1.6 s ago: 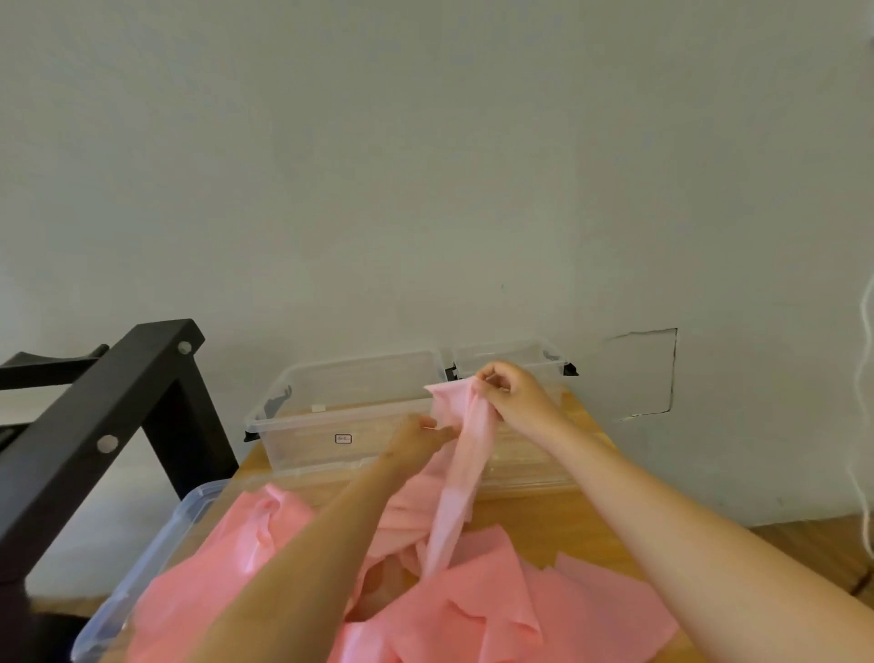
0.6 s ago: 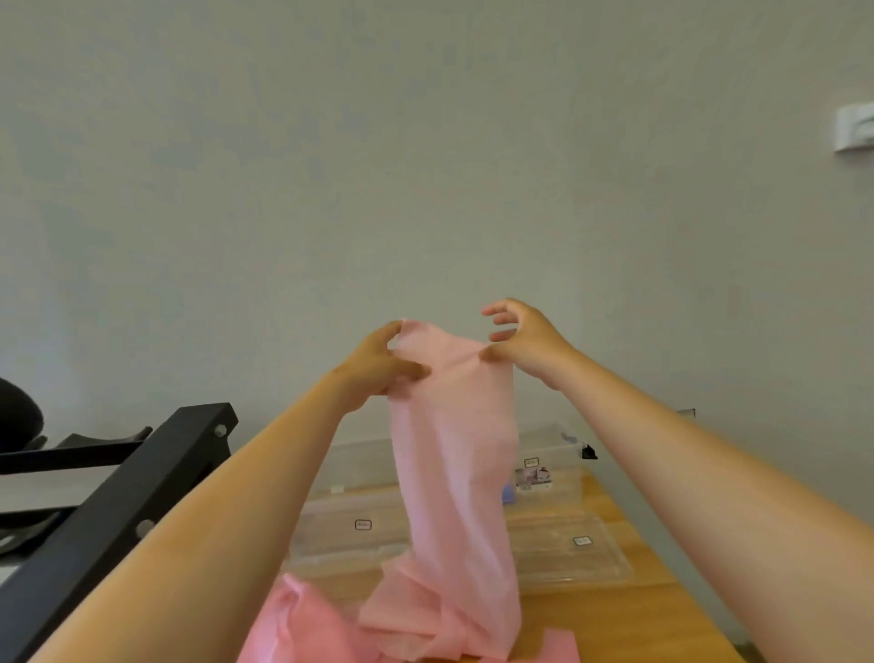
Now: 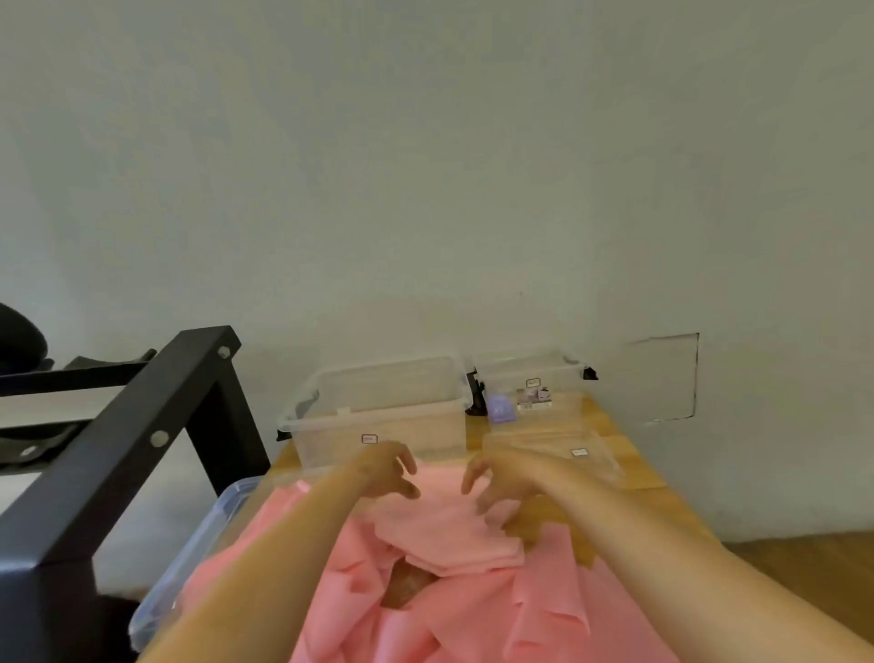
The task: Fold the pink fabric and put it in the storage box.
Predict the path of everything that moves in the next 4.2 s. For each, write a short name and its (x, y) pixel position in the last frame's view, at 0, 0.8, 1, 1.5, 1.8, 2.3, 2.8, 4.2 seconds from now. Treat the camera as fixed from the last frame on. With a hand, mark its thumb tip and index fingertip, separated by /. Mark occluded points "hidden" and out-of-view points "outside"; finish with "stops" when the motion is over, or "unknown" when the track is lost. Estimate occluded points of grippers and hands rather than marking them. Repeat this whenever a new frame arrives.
pale pink fabric strip: (447, 522) (445, 500) (432, 435) (449, 365) (435, 474) (442, 520) (438, 526) (458, 516)
left hand: (416, 496)/(414, 475) (413, 466)/(414, 462) (404, 365)/(403, 362) (386, 171)/(393, 176) (406, 365)/(409, 357) (407, 541)/(399, 539) (410, 484)/(412, 482) (439, 521)/(437, 505)
right hand: (473, 508)/(463, 487) (475, 461)/(471, 454) (470, 355)/(469, 352) (470, 146)/(476, 160) (451, 353)/(460, 321) (409, 562)/(449, 548) (438, 484)/(438, 490) (517, 510)/(514, 484)

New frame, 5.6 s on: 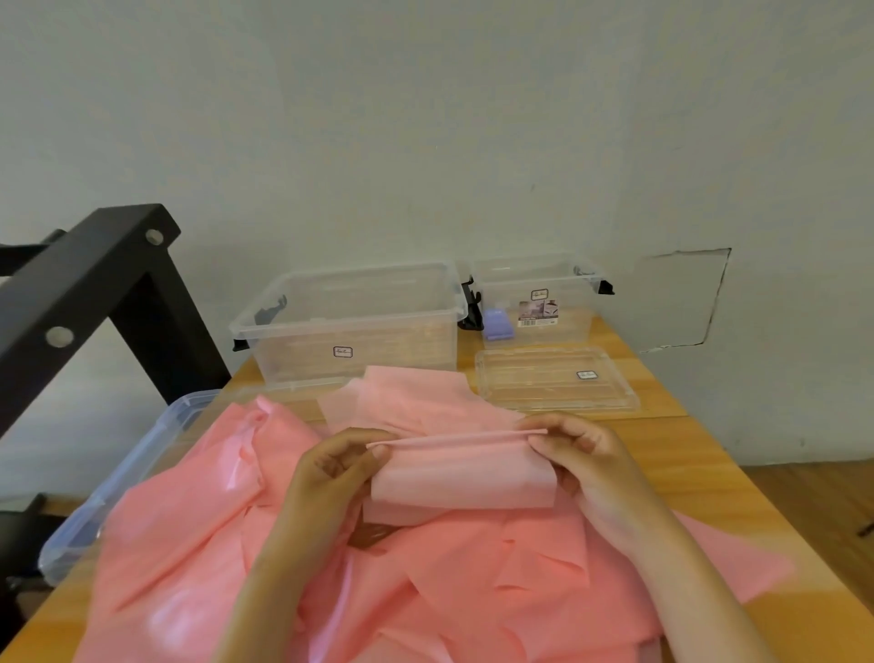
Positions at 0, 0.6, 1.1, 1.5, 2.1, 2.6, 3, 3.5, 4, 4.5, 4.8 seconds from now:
left hand: (395, 447)/(401, 445) (398, 461)/(399, 457) (397, 463)/(395, 453) (398, 459)/(399, 451) (385, 457)/(401, 453) (400, 456)/(405, 451) (398, 468)/(403, 446) (404, 468)/(406, 449) (403, 480)/(405, 463) (417, 464)/(404, 460) (411, 473)/(407, 444)
right hand: (524, 439)/(513, 433) (517, 450)/(513, 444) (513, 455)/(513, 443) (518, 449)/(517, 443) (511, 457)/(510, 449) (519, 440)/(505, 449) (520, 441)/(510, 433) (514, 448)/(509, 442) (506, 462)/(512, 449) (511, 455)/(512, 448) (507, 464)/(508, 441)

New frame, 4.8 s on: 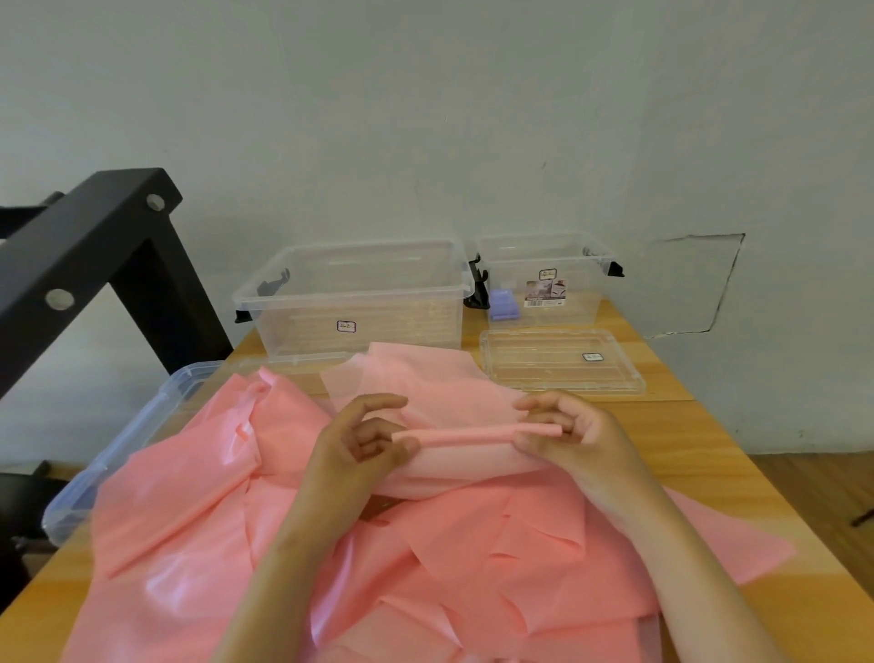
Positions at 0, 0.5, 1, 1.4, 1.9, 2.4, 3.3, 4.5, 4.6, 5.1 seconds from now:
left hand: (415, 445)/(411, 417) (408, 429)/(411, 409) (413, 433)/(412, 421) (402, 420)/(408, 422) (413, 443)/(411, 421) (400, 445)/(414, 426) (411, 434)/(414, 427) (416, 445)/(413, 428) (420, 442)/(420, 424) (419, 438)/(414, 425)
right hand: (512, 439)/(513, 416) (516, 430)/(507, 410) (508, 436)/(515, 425) (511, 419)/(508, 421) (511, 436)/(506, 421) (509, 441)/(506, 427) (506, 438)/(505, 418) (499, 439)/(502, 424) (503, 439)/(506, 428) (497, 442)/(500, 431)

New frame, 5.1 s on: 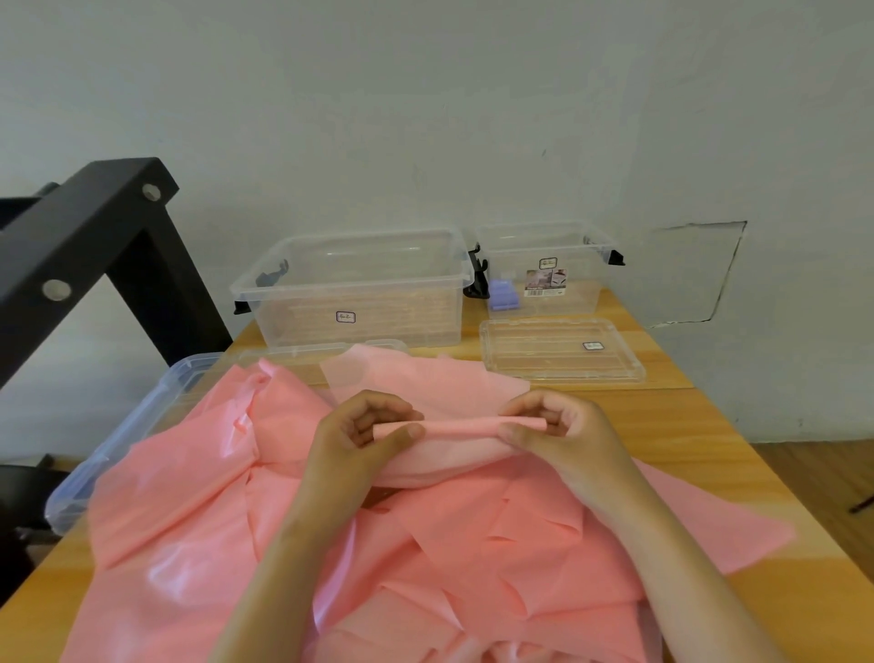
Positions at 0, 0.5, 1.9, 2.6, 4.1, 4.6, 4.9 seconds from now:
left hand: (419, 426)/(413, 413) (419, 427)/(411, 412) (419, 426)/(418, 417) (405, 412)/(401, 419) (421, 418)/(406, 421) (422, 422)/(418, 424) (428, 429)/(411, 415)
right hand: (497, 429)/(500, 418) (493, 427)/(494, 423) (497, 426)/(499, 413) (502, 418)/(509, 398) (485, 433)/(480, 417) (487, 435)/(490, 425) (485, 438)/(490, 427)

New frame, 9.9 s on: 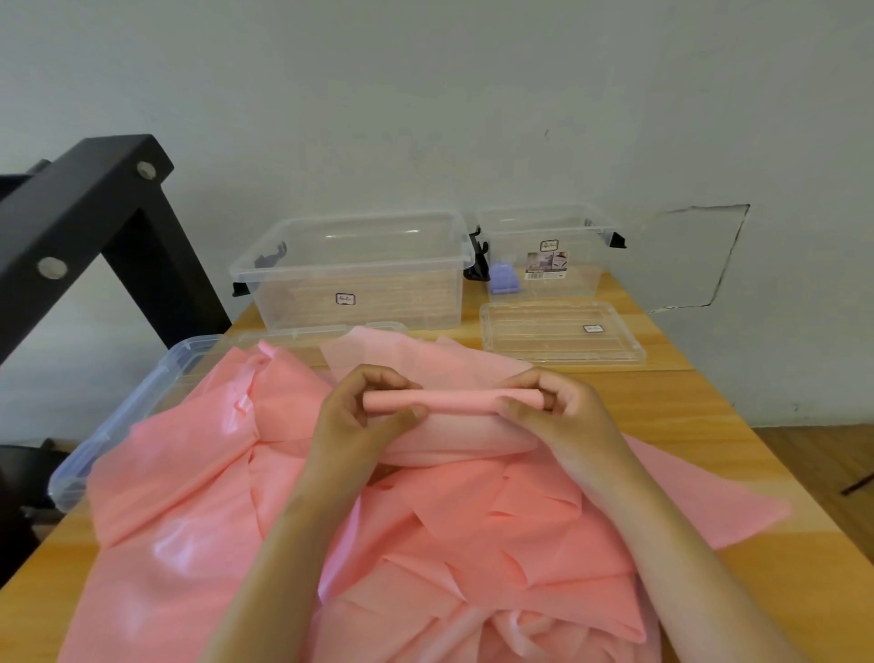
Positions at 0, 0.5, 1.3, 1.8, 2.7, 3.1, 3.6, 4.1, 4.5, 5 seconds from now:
left hand: (423, 409)/(406, 386) (426, 411)/(404, 384) (424, 405)/(411, 387) (420, 400)/(413, 394) (410, 390)/(403, 378) (410, 395)/(400, 385) (404, 387)/(398, 379) (411, 393)/(396, 387) (429, 398)/(416, 398) (418, 395)/(410, 392)
right hand: (492, 404)/(494, 394) (499, 402)/(502, 390) (488, 421)/(497, 375) (491, 416)/(498, 394) (515, 382)/(523, 382) (516, 380)/(517, 386) (508, 384)/(524, 396) (497, 388)/(507, 361) (492, 413)/(500, 398) (490, 413)/(502, 392)

